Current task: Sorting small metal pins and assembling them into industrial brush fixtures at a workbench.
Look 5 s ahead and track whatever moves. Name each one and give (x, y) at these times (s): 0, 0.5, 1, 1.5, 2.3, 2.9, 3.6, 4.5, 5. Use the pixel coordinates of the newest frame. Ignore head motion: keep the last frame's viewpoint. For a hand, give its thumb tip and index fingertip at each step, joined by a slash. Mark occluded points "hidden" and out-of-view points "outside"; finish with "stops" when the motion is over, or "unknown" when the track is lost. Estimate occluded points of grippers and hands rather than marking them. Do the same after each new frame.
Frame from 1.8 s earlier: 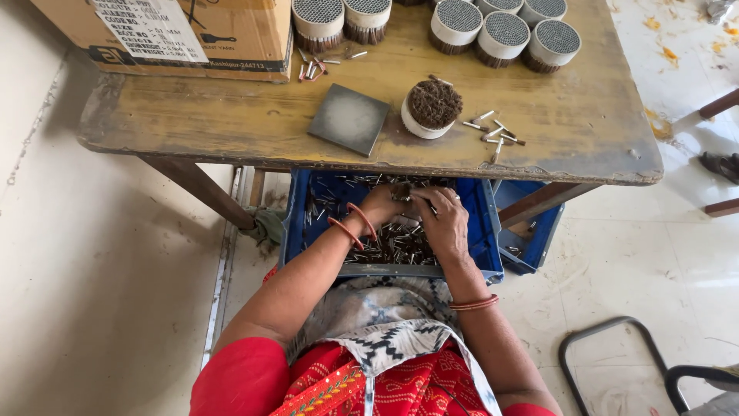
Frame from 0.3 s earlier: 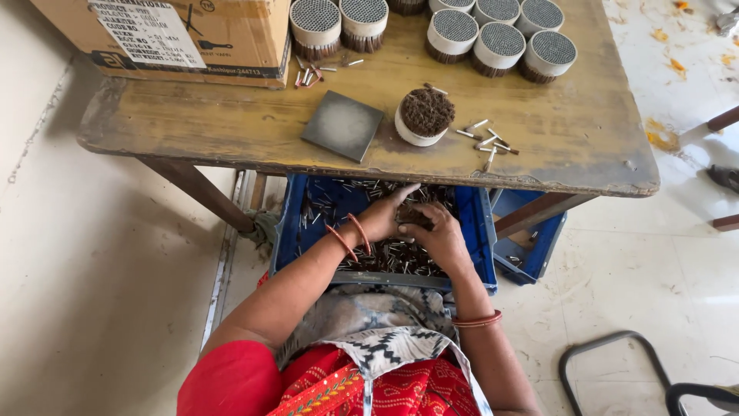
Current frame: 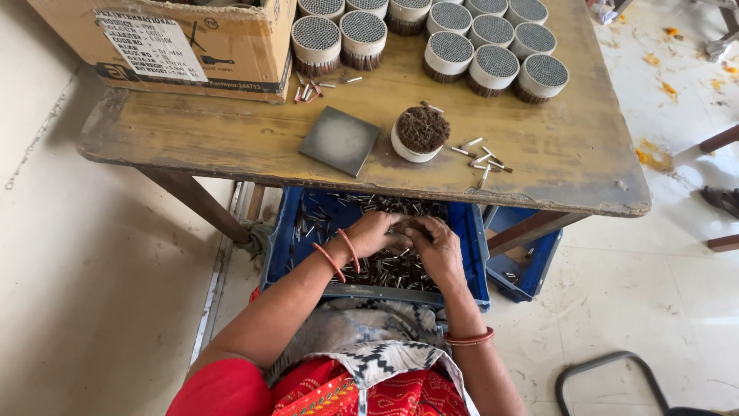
white ring fixture packed with brown bristle pins: (419, 134) (419, 134) (419, 134) (409, 117) (435, 154) (435, 154) (439, 155) (433, 150) (436, 155)
bunch of small metal bristle pins: (408, 229) (490, 178) (473, 159) stops
left hand: (410, 247)/(416, 220) (484, 172)/(474, 171) (467, 124)/(440, 82) (438, 146)/(398, 70) (432, 176)/(431, 104) (434, 180)/(429, 95) (436, 176)/(425, 89) (435, 175)/(409, 88) (433, 181)/(412, 89)
right hand: (408, 232)/(411, 221) (412, 231)/(413, 220) (405, 233)/(406, 223) (402, 238)/(401, 228) (433, 167)/(432, 156) (435, 168)/(428, 156) (413, 176)/(426, 116) (429, 148)/(442, 110) (439, 141)/(446, 115)

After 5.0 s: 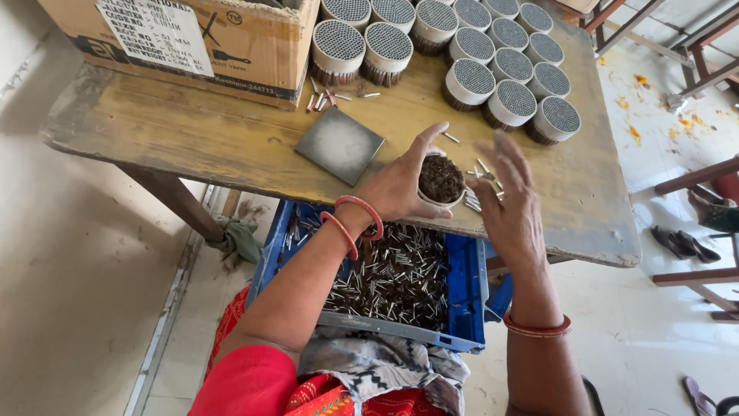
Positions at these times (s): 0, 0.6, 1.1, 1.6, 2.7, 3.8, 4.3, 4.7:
white ring fixture packed with brown bristle pins: (440, 183) (432, 168) (433, 171) (426, 175) (419, 164) (415, 168) stops
left hand: (448, 220)/(441, 124) (443, 205)/(414, 108) (440, 205)/(426, 115) (424, 189)/(419, 143) (404, 186)/(410, 147) (388, 198)/(412, 135) (393, 177)/(387, 132) (392, 184)/(394, 133)
right hand: (463, 182)/(473, 156) (466, 172)/(501, 107) (429, 192)/(453, 133) (435, 198)/(436, 149) (420, 190)/(433, 137) (414, 205)/(429, 144) (425, 195)/(440, 145) (411, 188)/(425, 146)

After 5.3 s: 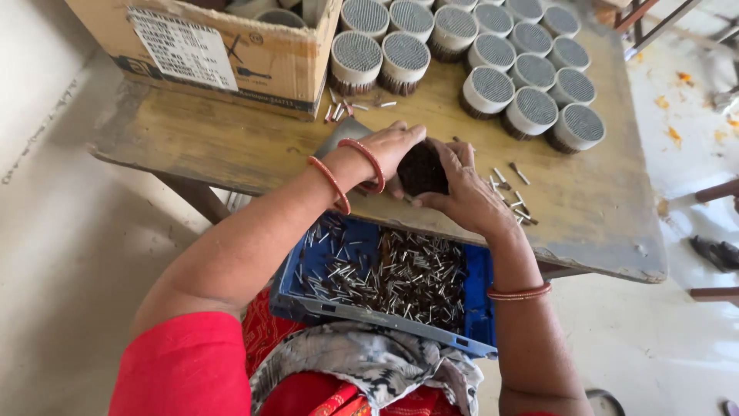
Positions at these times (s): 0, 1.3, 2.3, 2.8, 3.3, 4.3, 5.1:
white ring fixture packed with brown bristle pins: (423, 170) (384, 161) (427, 176) (441, 190) (438, 187) (435, 184) (443, 193)
left hand: (413, 170)/(417, 141) (392, 151)/(386, 141) (406, 157)/(415, 152) (412, 161)/(434, 161) (409, 157)/(434, 159) (418, 166)/(426, 158) (443, 217)/(442, 163)
right hand: (420, 202)/(435, 138) (428, 243)/(412, 229) (438, 207)/(441, 204) (449, 209)/(453, 196) (494, 200)/(501, 191) (422, 229)/(430, 218) (445, 220)/(448, 187)

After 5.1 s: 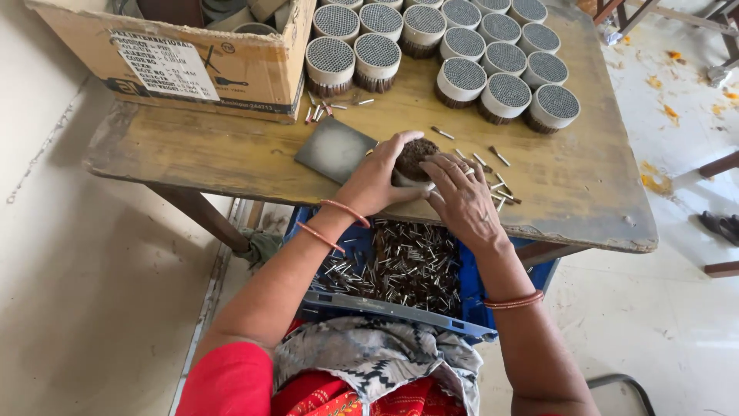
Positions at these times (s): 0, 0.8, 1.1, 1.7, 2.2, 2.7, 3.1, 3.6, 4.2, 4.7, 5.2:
white ring fixture packed with brown bristle pins: (415, 164) (409, 157) (399, 167) (406, 171) (413, 162) (416, 162) (416, 162) (416, 162) (416, 162) (426, 170) (424, 172)
bunch of small metal bristle pins: (495, 193) (495, 193) (495, 193) (495, 193) (495, 193) (477, 200) (460, 174) (415, 186) (430, 189) (459, 200) hidden
left hand: (423, 193)/(418, 140) (429, 197)/(413, 119) (425, 198)/(398, 112) (426, 202)/(401, 110) (433, 197)/(400, 106) (429, 172)/(397, 109) (425, 188)/(416, 137) (414, 173)/(415, 165) (420, 182)/(424, 168) (434, 207)/(435, 135) (431, 213)/(448, 149)
right hand: (427, 197)/(425, 163) (434, 186)/(420, 167) (388, 209)/(406, 137) (390, 211)/(417, 134) (500, 204)/(499, 169) (483, 211)/(482, 197) (466, 182)/(463, 180) (417, 178)/(420, 157) (442, 179)/(441, 170) (461, 200)/(454, 193) (442, 191)/(427, 185)

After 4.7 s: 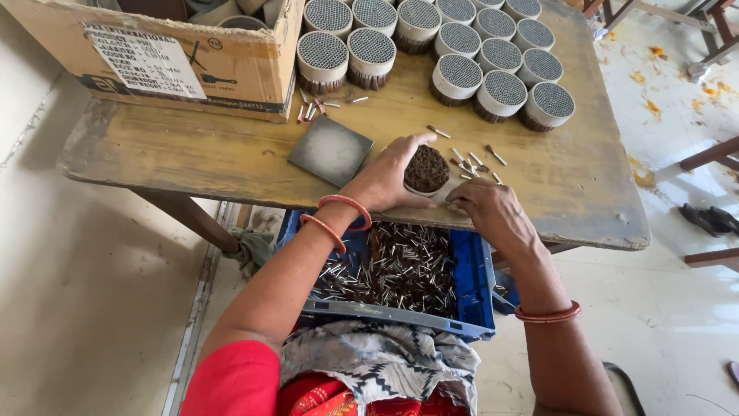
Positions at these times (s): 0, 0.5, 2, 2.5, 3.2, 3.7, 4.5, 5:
left hand: (431, 209)/(431, 135) (428, 215)/(445, 150) (438, 196)/(406, 102) (436, 206)/(413, 106) (431, 216)/(410, 115) (434, 200)/(393, 104) (428, 206)/(388, 110) (420, 197)/(397, 122)
right hand: (457, 201)/(451, 194) (439, 192)/(424, 187) (497, 158)/(456, 128) (407, 209)/(436, 135) (408, 222)/(433, 147) (469, 158)/(441, 130) (479, 167)/(444, 135) (431, 186)/(438, 126)

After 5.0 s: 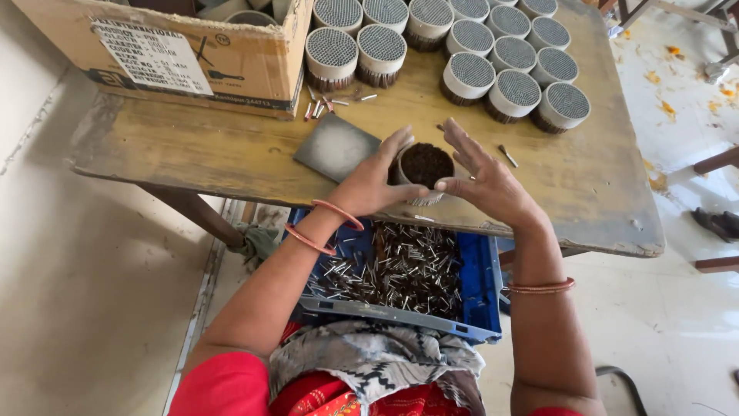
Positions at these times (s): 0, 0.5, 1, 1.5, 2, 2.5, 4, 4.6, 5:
white ring fixture packed with brown bristle pins: (424, 172) (426, 167) (426, 174) (415, 165) (415, 168) (415, 162) (405, 148) (405, 147) (397, 150)
left hand: (427, 197)/(404, 120) (422, 187)/(419, 133) (414, 204)/(415, 141) (397, 189)/(410, 140) (390, 189)/(405, 135) (389, 189)/(410, 132) (391, 173)/(395, 124) (380, 168)/(398, 115) (381, 180)/(391, 124)
right hand: (439, 186)/(447, 125) (432, 193)/(433, 137) (429, 211)/(433, 149) (420, 194)/(421, 140) (431, 198)/(431, 147) (414, 195)/(422, 133) (412, 181)/(418, 125) (406, 184)/(416, 120) (401, 179)/(402, 122)

